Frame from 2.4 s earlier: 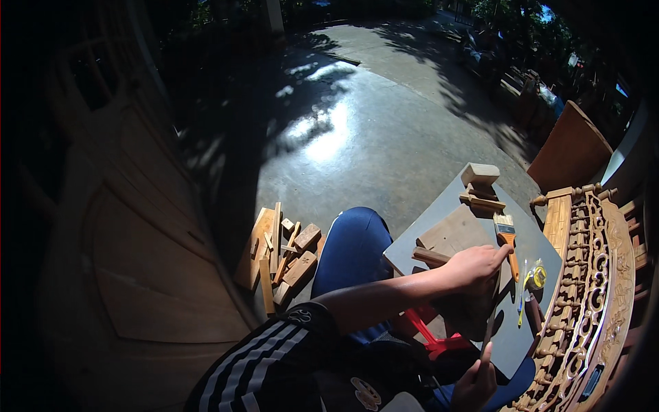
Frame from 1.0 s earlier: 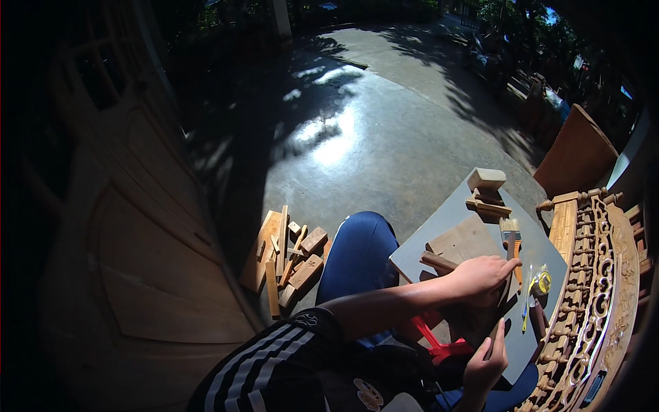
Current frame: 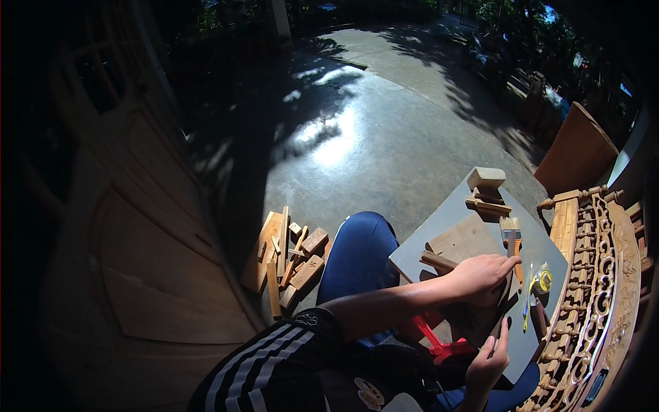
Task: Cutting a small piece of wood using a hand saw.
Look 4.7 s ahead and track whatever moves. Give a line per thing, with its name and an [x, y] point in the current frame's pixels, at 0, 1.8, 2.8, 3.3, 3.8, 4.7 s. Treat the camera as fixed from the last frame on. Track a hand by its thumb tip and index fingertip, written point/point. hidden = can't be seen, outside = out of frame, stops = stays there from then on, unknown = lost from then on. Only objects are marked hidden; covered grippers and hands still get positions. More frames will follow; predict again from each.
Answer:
hacksaw blade: [504, 301] [497, 300] [499, 296] [504, 272] [507, 278] [497, 309]
dark wood strip: [448, 268] [439, 259] [445, 266] [445, 266] [449, 267] [435, 264]
left hand: [496, 286]/[516, 258] [490, 283]/[499, 264] [493, 281]/[499, 268] [493, 283]/[499, 269] [495, 282]/[501, 265] [488, 272]/[494, 260]
right hand: [493, 341]/[505, 319] [475, 361]/[493, 331] [484, 350]/[500, 319] [495, 324]/[506, 296] [495, 330]/[508, 303] [486, 359]/[498, 334]

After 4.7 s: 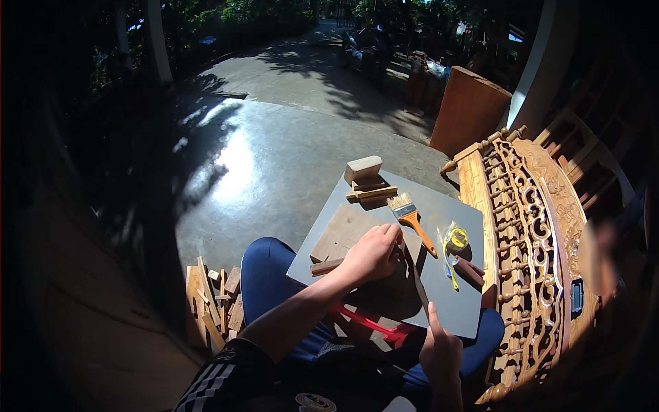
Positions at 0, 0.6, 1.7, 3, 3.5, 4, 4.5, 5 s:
hacksaw blade: [418, 283] [425, 279] [407, 268] [416, 289] [406, 262] [405, 252] [406, 262] [411, 277]
dark wood strip: [338, 266] [351, 262] [329, 263] [319, 261] [317, 263] [315, 264] stops
right hand: [430, 331]/[430, 305] [436, 327]/[436, 314] [420, 319]/[420, 287] [423, 351]/[427, 320] [412, 325]/[413, 290] [408, 312]/[412, 273] [412, 324]/[415, 287] [420, 338]/[421, 303]

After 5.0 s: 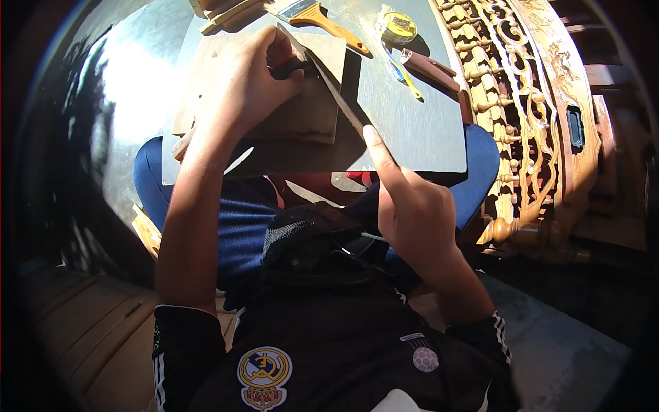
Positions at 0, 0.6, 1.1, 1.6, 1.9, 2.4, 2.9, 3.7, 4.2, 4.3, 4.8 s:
hacksaw blade: [338, 95] [349, 103] [362, 122] [356, 110] [328, 71] [331, 87] [338, 113] [321, 86] [323, 71] [332, 95] [319, 65]
dark wood strip: [185, 144] [191, 140] [194, 136] [197, 133] [199, 135] [188, 142] [268, 64] [272, 67] [282, 67] stops
left hand: [295, 73]/[279, 53] [299, 69]/[281, 54] [303, 67]/[288, 53] [305, 66]/[290, 52] [308, 77]/[289, 57] [295, 76]/[277, 60] [293, 71]/[273, 58] [293, 74]/[272, 64] [295, 73]/[275, 63] [296, 72]/[275, 63] [290, 75]/[268, 66]
right hand: [386, 185]/[367, 131] [390, 186]/[373, 134] [404, 206]/[393, 168] [399, 200]/[383, 151] [373, 145]/[351, 96] [377, 172]/[358, 118] [373, 204]/[369, 153] [361, 159]/[360, 133] [358, 142]/[358, 125] [373, 165]/[371, 141] [354, 127]/[349, 109]

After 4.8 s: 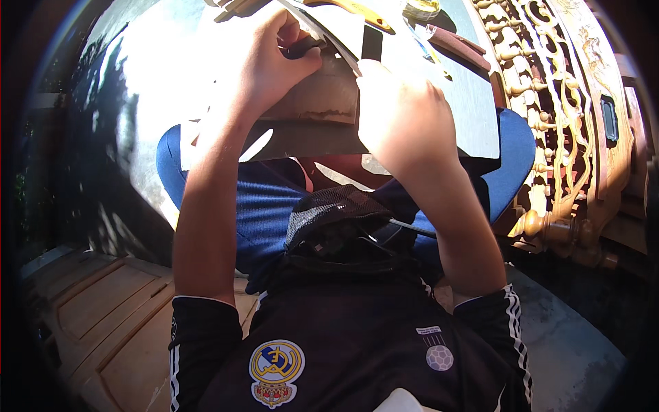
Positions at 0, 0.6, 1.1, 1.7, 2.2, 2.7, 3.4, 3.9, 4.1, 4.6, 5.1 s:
hacksaw blade: [335, 43] [338, 51] [341, 50] [329, 41] [346, 64] [353, 71] [342, 50] [343, 49] [367, 94] [439, 124] [430, 122]
dark wood strip: [297, 47] [297, 50] [300, 49] [297, 48] [304, 48] [306, 48] [304, 47] [306, 47] [304, 46] [299, 48] [285, 76]
left hand: [307, 56]/[283, 48] [307, 53]/[282, 47] [316, 54]/[291, 46] [311, 55]/[286, 51] [319, 54]/[289, 52] [318, 53]/[290, 50] [313, 52]/[284, 50] [313, 51]/[283, 52] [317, 50]/[288, 48] [320, 49]/[300, 41] [397, 32]/[395, 27]
right hand: [376, 106]/[370, 88] [378, 116]/[375, 97] [382, 109]/[378, 93] [373, 105]/[371, 92] [386, 135]/[392, 124] [397, 146]/[396, 129] [376, 118]/[376, 104] [380, 114]/[377, 99] [422, 180]/[419, 163] [474, 213]/[483, 187] [462, 202]/[467, 184]

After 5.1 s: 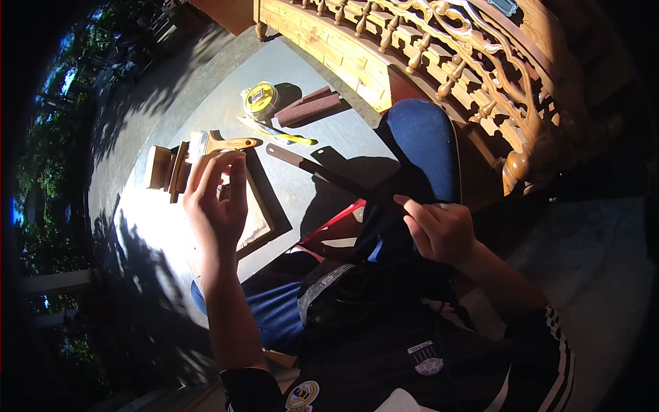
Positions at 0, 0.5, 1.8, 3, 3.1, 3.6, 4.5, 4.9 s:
hacksaw blade: [335, 178] [356, 181] [269, 75] [297, 94] [292, 101] [290, 100] [291, 103] [290, 107]
folded reddish-brown sandpaper: [309, 107] [322, 107] [244, 171] [250, 196] [247, 200] [249, 192] stops
left hand: [242, 158]/[241, 153] [312, 130]/[309, 113] [266, 199]/[262, 183] [238, 215]/[228, 199] [232, 214]/[225, 201] [230, 219]/[224, 189] [234, 222]/[221, 193] [229, 226]/[217, 196]
right hand: [411, 216]/[403, 199] [414, 220]/[410, 204] [259, 131]/[253, 116] [256, 149]/[244, 146] [259, 133]/[240, 141] [259, 143]/[234, 146] [263, 141]/[241, 131] [261, 139]/[241, 132]

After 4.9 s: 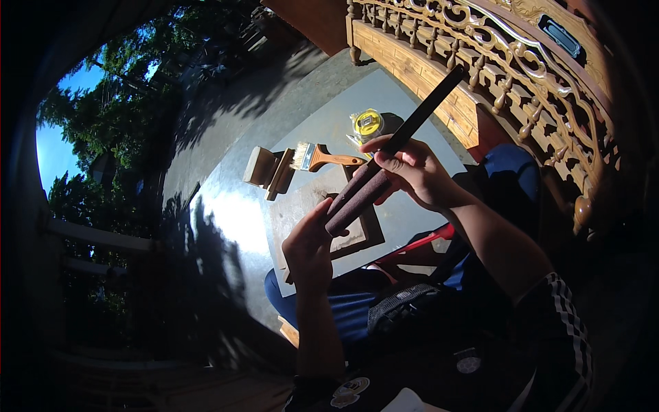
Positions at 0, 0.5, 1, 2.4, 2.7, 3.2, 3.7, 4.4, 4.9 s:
hacksaw blade: [403, 135] [401, 139] [414, 152] [407, 158] [403, 152] [397, 157] [407, 161] [415, 156] [409, 168]
folded reddish-brown sandpaper: [356, 199] [362, 211] [369, 223] [357, 216] [360, 214] [357, 215] [364, 216] [377, 205] [359, 215]
left hand: [331, 228]/[325, 200] [333, 218]/[344, 207] [353, 224]/[353, 210] [354, 226]/[350, 207] [353, 222]/[343, 204] [351, 221]/[342, 206] [359, 219]/[351, 209] [354, 212]/[360, 205] [358, 218]/[357, 205]
right hand: [378, 158]/[360, 149] [374, 179]/[358, 171] [367, 210]/[362, 200] [373, 215]/[355, 192] [373, 208]/[362, 188] [369, 208]/[358, 197] [379, 200]/[369, 193] [389, 202]/[366, 199] [377, 216]/[357, 196]

